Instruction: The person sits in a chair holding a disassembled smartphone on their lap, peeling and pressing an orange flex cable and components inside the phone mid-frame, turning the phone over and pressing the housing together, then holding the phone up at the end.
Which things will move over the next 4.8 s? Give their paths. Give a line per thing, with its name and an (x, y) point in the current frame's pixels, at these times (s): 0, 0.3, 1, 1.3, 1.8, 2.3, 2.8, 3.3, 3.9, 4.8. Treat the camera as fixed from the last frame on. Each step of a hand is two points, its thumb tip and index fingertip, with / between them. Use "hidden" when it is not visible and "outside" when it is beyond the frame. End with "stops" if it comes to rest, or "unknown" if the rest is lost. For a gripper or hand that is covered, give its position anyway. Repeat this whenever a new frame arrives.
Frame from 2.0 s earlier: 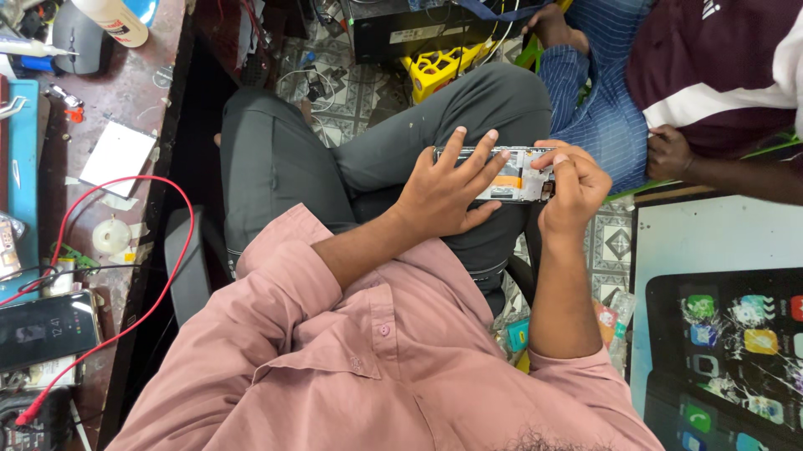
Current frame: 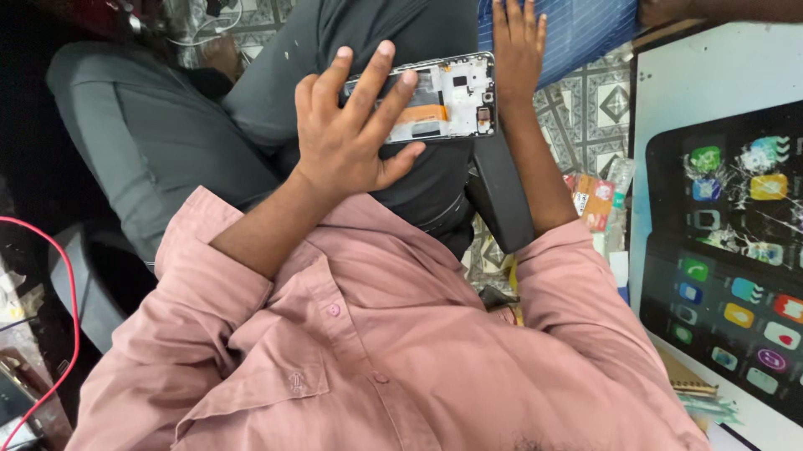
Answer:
disassembled smartphone with orange flex cable: (417, 100) (415, 100) (401, 90) (405, 90) (399, 88) (403, 86) (401, 87) (399, 86) (391, 90) (392, 87)
left hand: (418, 138)/(411, 71) (418, 138)/(406, 74) (411, 131)/(402, 70) (405, 128)/(394, 71) (415, 134)/(407, 68) (417, 132)/(407, 62) (415, 132)/(408, 61) (411, 129)/(406, 61) (406, 129)/(400, 62) (406, 134)/(402, 67)

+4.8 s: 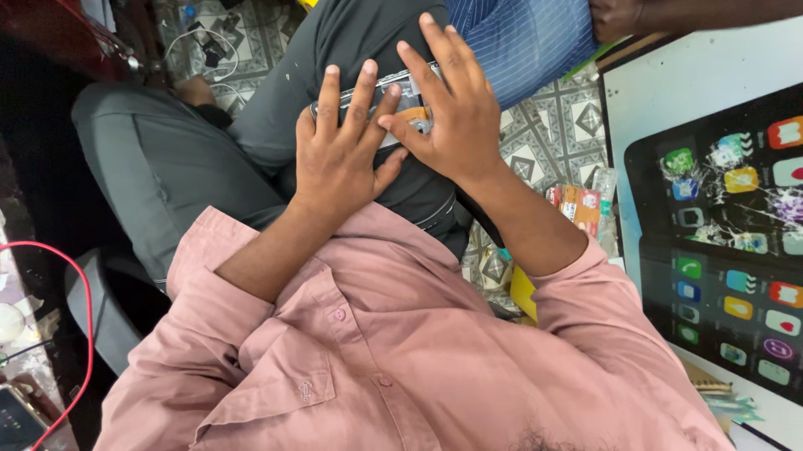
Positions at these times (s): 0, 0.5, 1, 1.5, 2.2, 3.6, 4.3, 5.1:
disassembled smartphone with orange flex cable: (386, 106) (387, 109) (389, 107) (394, 109) (411, 104) (429, 92) (429, 90) (430, 82)
left hand: (402, 149)/(395, 88) (404, 149)/(395, 87) (405, 150)/(395, 85) (405, 151)/(394, 90) (327, 88)/(349, 78) (362, 120)/(365, 108) (366, 112)/(368, 119) (368, 105)/(367, 118)
right hand: (383, 116)/(406, 48) (387, 114)/(406, 59) (384, 111)/(407, 59) (396, 96)/(410, 62) (443, 79)/(443, 53) (449, 64)/(456, 50) (442, 67)/(457, 46) (449, 59)/(460, 38)

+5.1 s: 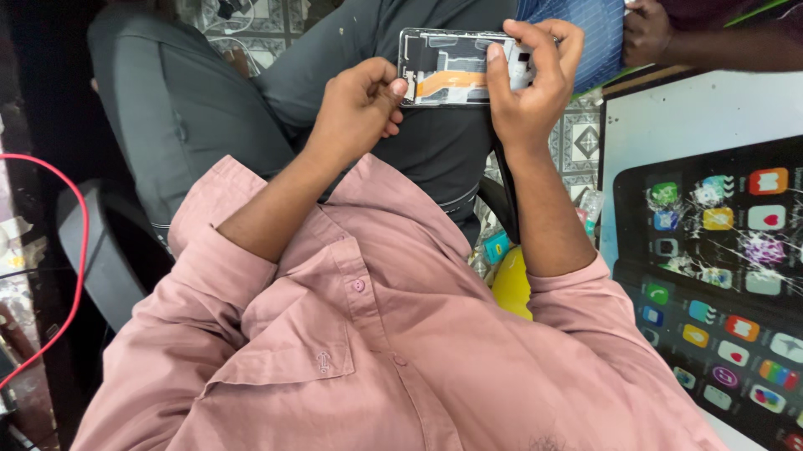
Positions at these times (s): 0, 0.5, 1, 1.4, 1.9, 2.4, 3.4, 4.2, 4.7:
disassembled smartphone with orange flex cable: (472, 68) (474, 66) (459, 71) (449, 74) (445, 76) (440, 66) (449, 63) (448, 69) (451, 60)
left hand: (405, 80)/(400, 93) (406, 79)/(403, 92) (395, 87)/(394, 92) (378, 91)/(379, 98) (373, 95)/(373, 99) (370, 93)/(367, 90) (380, 80)/(375, 81) (377, 93)/(373, 94) (389, 67)/(386, 91)
right hand: (495, 48)/(511, 29) (495, 48)/(514, 25) (486, 54)/(502, 32) (475, 54)/(493, 35) (483, 56)/(493, 37) (473, 50)/(487, 29) (482, 46)/(491, 22) (485, 53)/(492, 29) (490, 37)/(507, 2)

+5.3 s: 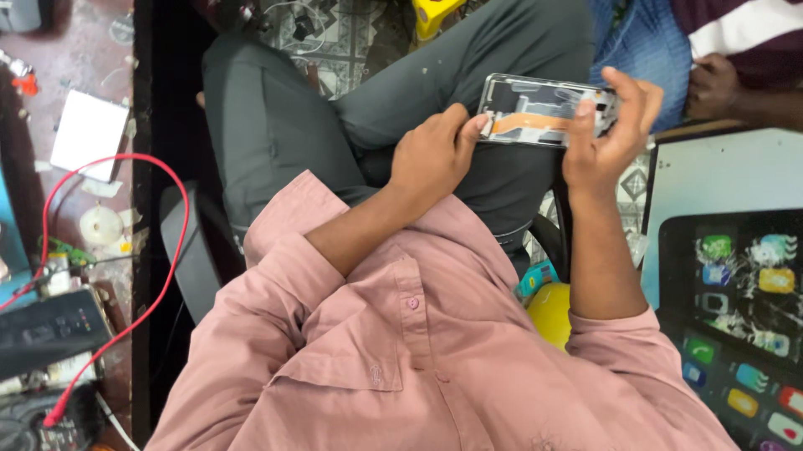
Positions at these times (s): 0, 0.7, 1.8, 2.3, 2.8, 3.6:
disassembled smartphone with orange flex cable: (550, 113) (535, 115) (528, 119) (529, 120) (522, 122) (529, 120)
left hand: (481, 117)/(459, 129) (472, 123)/(450, 131) (467, 129)/(436, 135) stops
right hand: (584, 99)/(610, 71) (567, 99)/(591, 78) (596, 98)/(585, 79) (588, 100)/(583, 80) (579, 105)/(581, 85) (576, 99)/(582, 80)

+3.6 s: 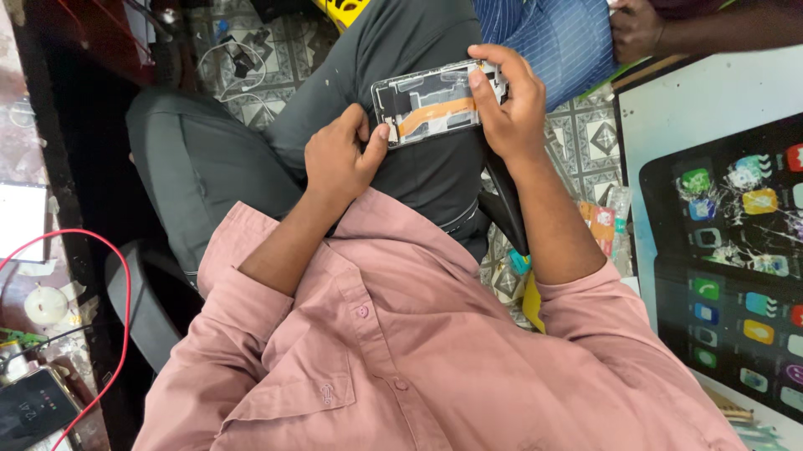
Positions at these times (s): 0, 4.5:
left hand: (387, 126)/(358, 139) (415, 146)/(407, 130)

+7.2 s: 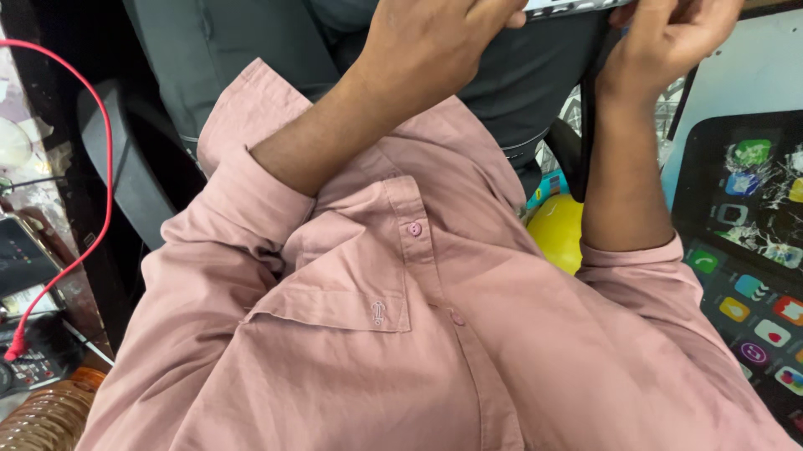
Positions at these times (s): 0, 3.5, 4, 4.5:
disassembled smartphone with orange flex cable: (567, 5) (553, 5) (545, 4) (558, 6)
left hand: (508, 21)/(507, 3) outside unknown

